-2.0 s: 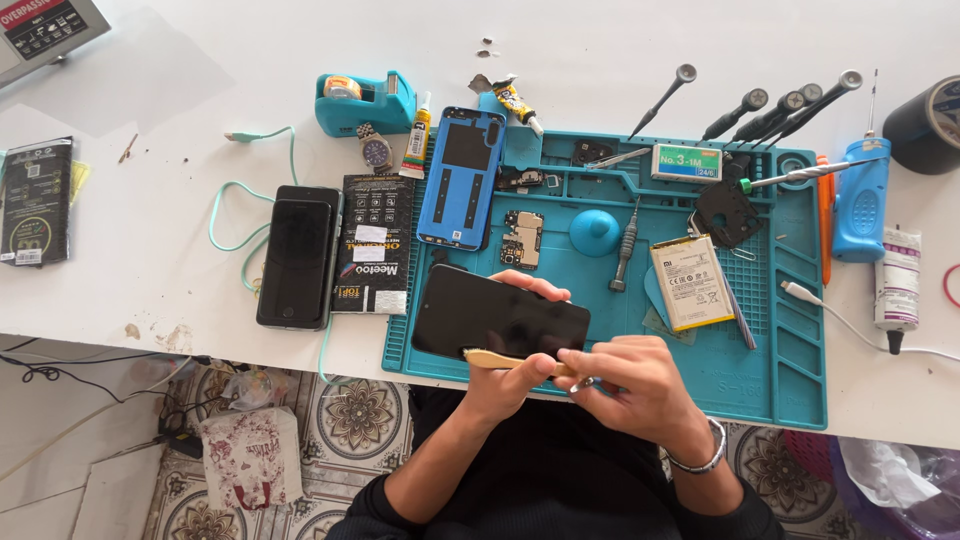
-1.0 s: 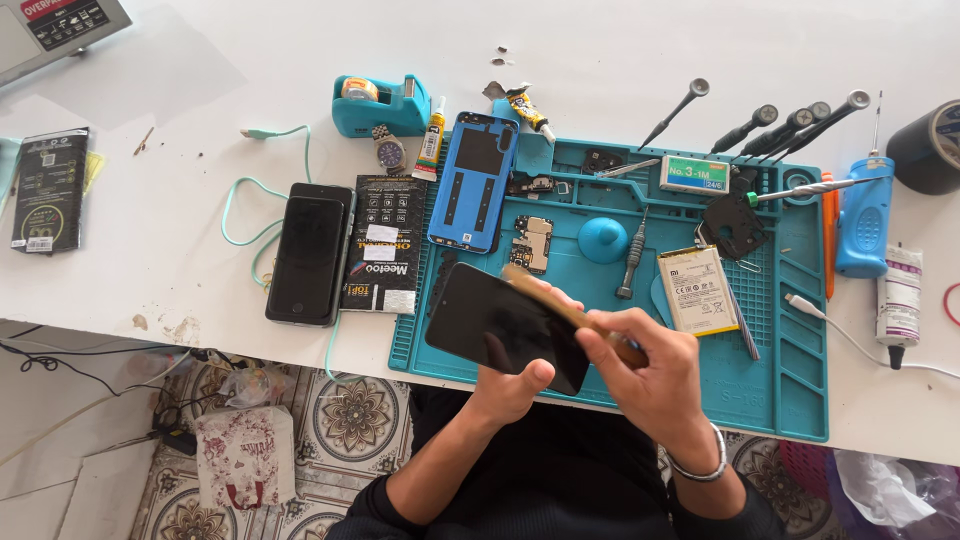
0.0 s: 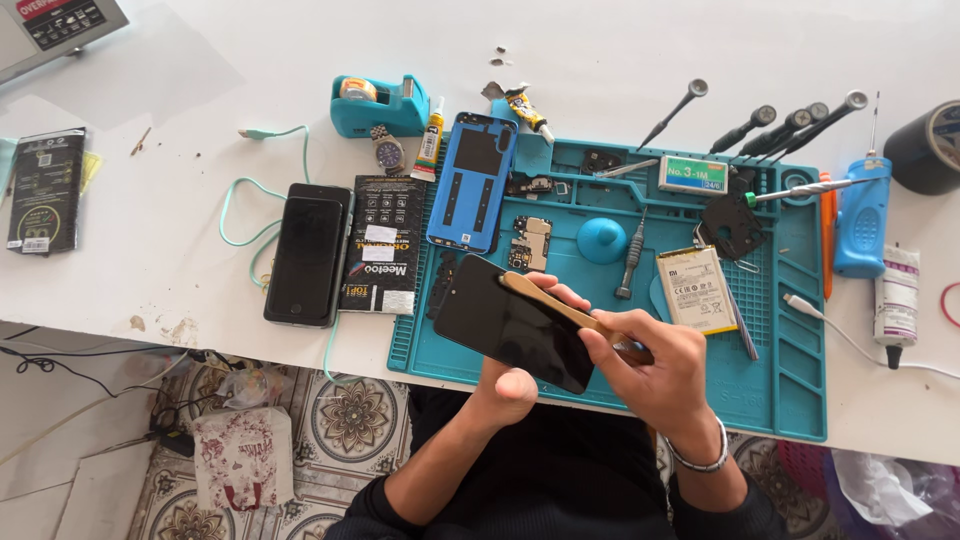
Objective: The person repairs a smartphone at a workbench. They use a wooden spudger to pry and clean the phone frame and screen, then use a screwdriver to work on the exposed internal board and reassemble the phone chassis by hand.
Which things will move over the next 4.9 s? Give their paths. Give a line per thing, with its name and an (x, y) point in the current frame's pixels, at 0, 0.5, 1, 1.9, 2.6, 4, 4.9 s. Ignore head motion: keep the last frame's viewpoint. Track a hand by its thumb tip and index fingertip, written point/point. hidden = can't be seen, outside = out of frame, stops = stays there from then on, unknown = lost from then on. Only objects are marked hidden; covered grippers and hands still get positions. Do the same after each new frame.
smartphone screen and chassis assembly: (518, 324) (522, 322) (528, 328) (531, 335) (534, 331) (546, 336) (539, 325)
wooden toothbrush: (573, 315) (547, 353) (569, 324) (576, 310) (559, 351) (584, 326) (551, 368)
thin blue and silver metal tool: (612, 374) (603, 379) hidden hidden (614, 385) hidden (610, 394)
left hand: (510, 398)/(551, 281) (514, 395)/(555, 281) (522, 406)/(571, 289) (530, 400)/(576, 307) (521, 393)/(585, 312) (541, 400)/(595, 319) (527, 388)/(583, 299)
right hand: (583, 331)/(598, 318) (560, 365)/(572, 354) (580, 339)/(597, 325) (587, 328)/(604, 318) (570, 359)/(581, 345) (592, 335)/(605, 323) (564, 373)/(578, 356)

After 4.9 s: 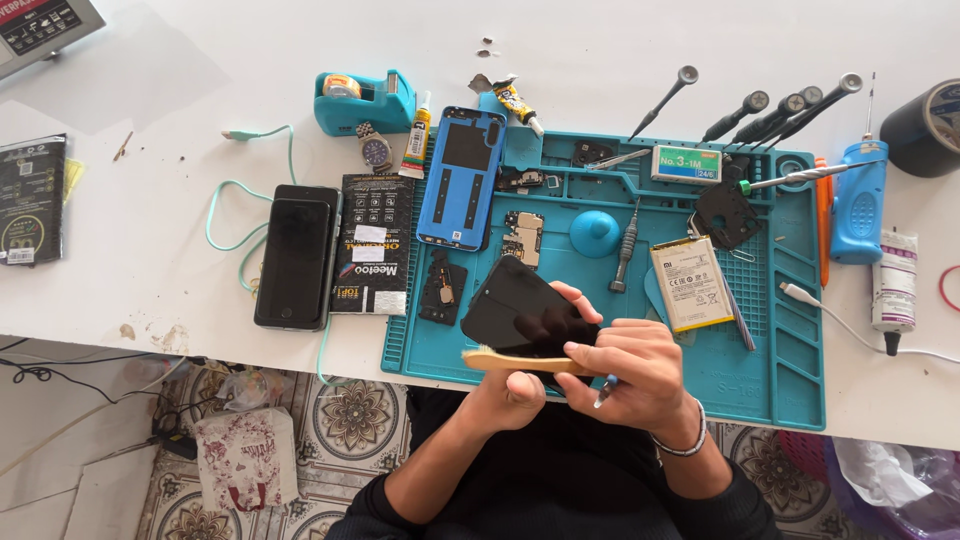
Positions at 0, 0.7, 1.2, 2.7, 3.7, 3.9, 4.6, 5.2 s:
smartphone screen and chassis assembly: (533, 322) (528, 325) (534, 330) (429, 337) (456, 329) (430, 339) (440, 329) (433, 337)
wooden toothbrush: (546, 364) (586, 308) (579, 311) (551, 333) (578, 298) (565, 311) (566, 307) (554, 322)
thin blue and silver metal tool: (606, 390) hidden hidden (601, 356) (631, 334) (613, 340) (614, 336) (601, 342)
left hand: (520, 389)/(577, 295) (514, 381)/(563, 292) (522, 390)/(574, 297) (420, 382)/(403, 286) (440, 393)/(453, 272) (424, 401)/(411, 287) (419, 379)/(430, 273) (446, 371)/(421, 282)
right hand: (559, 370)/(573, 353) (591, 322)/(610, 309) (584, 324)/(599, 314) (561, 346)/(576, 330) (583, 314)/(602, 305) (572, 324)/(588, 314) (572, 322)/(589, 313) (562, 336)/(578, 325)

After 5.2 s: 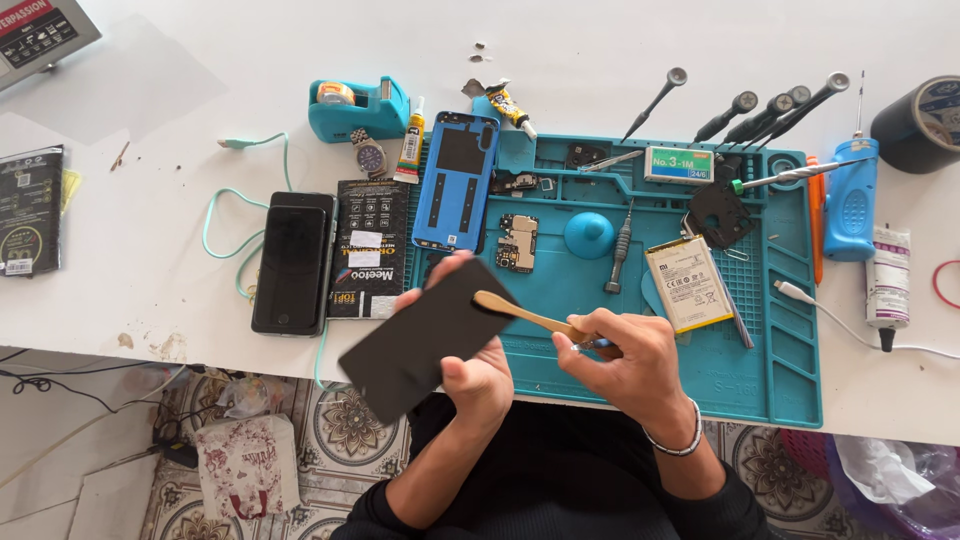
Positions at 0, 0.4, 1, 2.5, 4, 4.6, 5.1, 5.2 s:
smartphone screen and chassis assembly: (429, 341) (461, 321) (434, 324) (446, 325) (465, 324) stops
wooden toothbrush: (550, 324) (557, 335) (545, 377) (556, 338) (561, 347) (546, 387) (552, 363) (551, 371)
thin blue and silver metal tool: (597, 343) (610, 359) (582, 394) (589, 361) (590, 377) (581, 407) (585, 389) (583, 396)
left hand: (441, 375)/(417, 286) (383, 376)/(482, 261) (363, 342)/(451, 281) (378, 347)/(468, 281) (394, 336)/(498, 286) stops
right hand: (558, 338)/(574, 326) (569, 351)/(587, 337) (552, 393)/(565, 372) (560, 357)/(580, 351) (557, 361)/(582, 363) (549, 406)/(575, 397) (552, 378)/(581, 379) (551, 389)/(577, 384)

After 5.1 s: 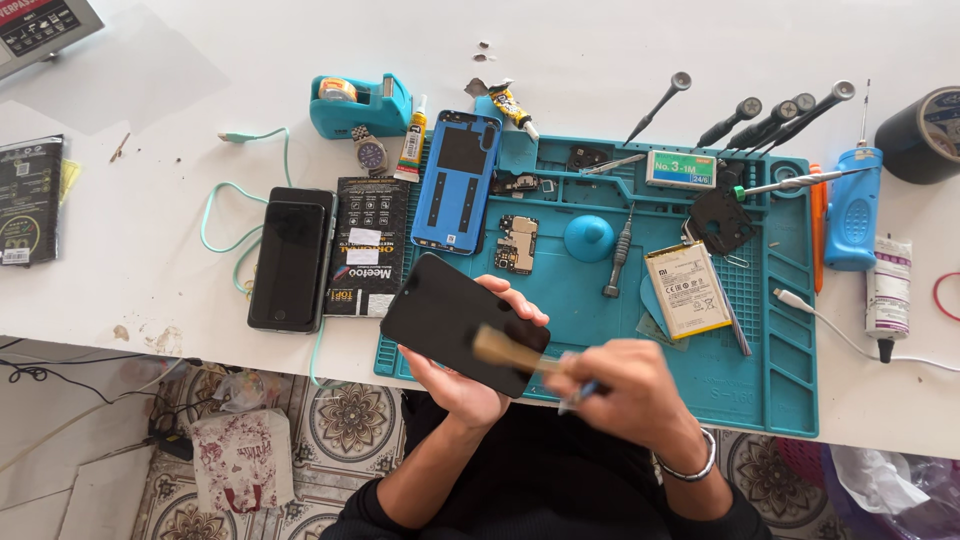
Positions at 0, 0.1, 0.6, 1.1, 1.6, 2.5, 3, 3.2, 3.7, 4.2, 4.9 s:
smartphone screen and chassis assembly: (465, 324) (465, 324) (469, 325) (483, 327) (484, 328) (483, 327) (490, 328) (489, 328) (485, 333) (488, 346) (501, 342)
wooden toothbrush: (549, 366) (547, 374) (545, 381) (554, 366) (561, 345) (547, 374) (549, 387) (549, 358) (548, 364) (578, 346) (561, 357)
thin blue and silver metal tool: (581, 393) (579, 399) (576, 404) (582, 390) (588, 374) (576, 395) (589, 400) (600, 374) (592, 380) (638, 369) (624, 375)
left hand: (395, 334)/(500, 288) (395, 335)/(500, 286) (399, 334)/(507, 292) (411, 333)/(526, 291) (412, 332)/(520, 299) (412, 329)/(519, 304) (424, 337)/(528, 303) (419, 331)/(526, 300) (410, 339)/(523, 302) (406, 343)/(509, 313) (428, 341)/(538, 316)
right hand: (548, 381)/(577, 383) (547, 391)/(573, 387) (545, 402)/(570, 391) (553, 385)/(570, 375) (557, 362)/(578, 358) (545, 395)/(572, 387) (565, 398)/(575, 378) (562, 364)/(581, 363) (557, 369)/(596, 376) (591, 344)/(614, 358) (571, 360)/(602, 365)

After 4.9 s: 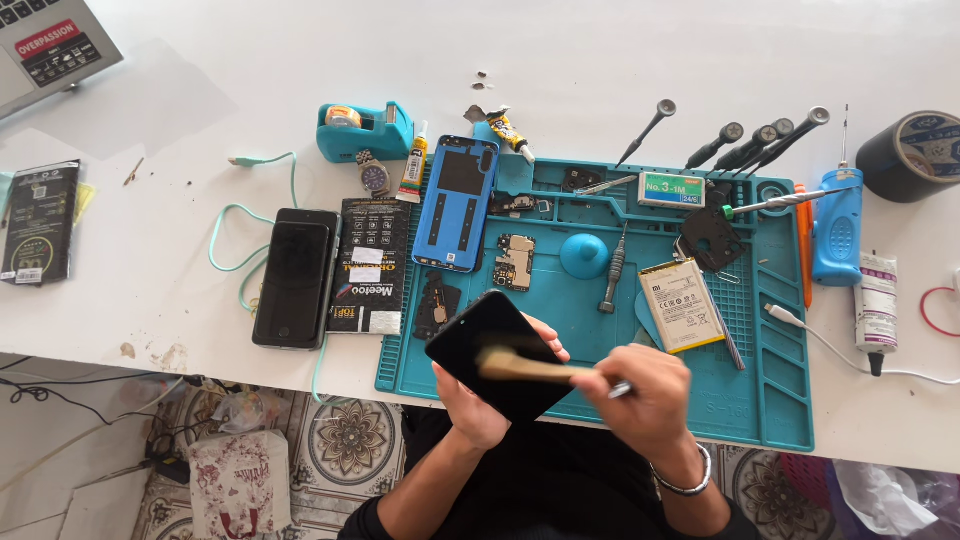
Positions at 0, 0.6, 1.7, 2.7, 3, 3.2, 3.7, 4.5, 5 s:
smartphone screen and chassis assembly: (499, 357) (484, 361) (490, 366) (499, 363) (501, 364) (506, 366) (543, 377) (549, 375) (568, 387)
wooden toothbrush: (559, 372) (560, 371) (560, 373) (536, 403) (544, 390) (548, 393) (575, 401) (604, 402) (684, 370)
thin blue and silver metal tool: (621, 390) (620, 391) (614, 385) (584, 405) (591, 392) (597, 396) (626, 411) (661, 405) (768, 388)
left hand: (428, 356)/(536, 332) (409, 374)/(505, 325) (421, 375)/(514, 333) (421, 377)/(536, 347) (428, 379)/(539, 352) (435, 379)/(545, 351) (484, 395)/(580, 370) (514, 422)/(571, 335) (556, 442)/(584, 335)
right hand: (569, 375)/(600, 380) (569, 372)/(600, 379) (568, 376)/(602, 380) (549, 411)/(593, 404) (559, 394)/(597, 393) (560, 399)/(601, 397) (581, 403)/(616, 400) (621, 396)/(643, 399) (707, 364)/(749, 389)

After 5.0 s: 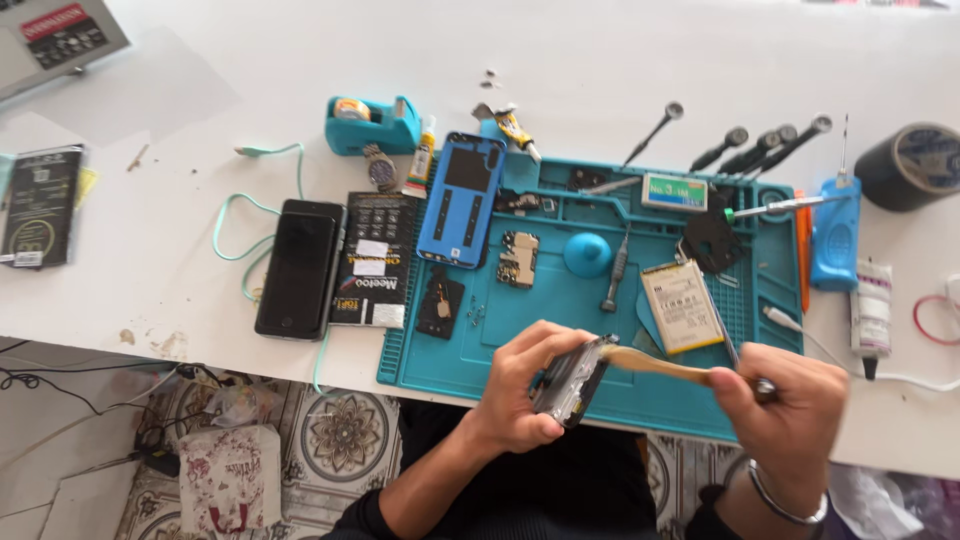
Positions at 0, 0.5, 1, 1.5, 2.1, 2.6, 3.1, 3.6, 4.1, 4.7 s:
smartphone screen and chassis assembly: (570, 382) (569, 377) (523, 362) (547, 311) (567, 361) (569, 358) (575, 354) stops
wooden toothbrush: (682, 370) (689, 360) (637, 307) (636, 299) stops
thin blue and silver metal tool: (765, 388) (777, 385) (719, 372) (666, 361) (638, 404) (637, 387) (646, 386) (648, 380) (652, 377) (657, 378)
left hand: (558, 436)/(586, 333) (553, 432)/(585, 330) (544, 382)/(514, 329) (561, 348)/(537, 282) (550, 412)/(500, 278) (547, 401)/(511, 306) (550, 396)/(521, 296) (563, 393)/(547, 331) (555, 380)/(540, 341) (554, 381)/(536, 340)
right hand: (707, 363)/(746, 389) (721, 354)/(757, 389) (658, 315)/(681, 336) (601, 346)/(637, 296) (589, 412)/(604, 327) (597, 408)/(611, 322) (606, 401)/(628, 330) (605, 388)/(621, 331) (607, 386)/(622, 336) (607, 386)/(633, 340)

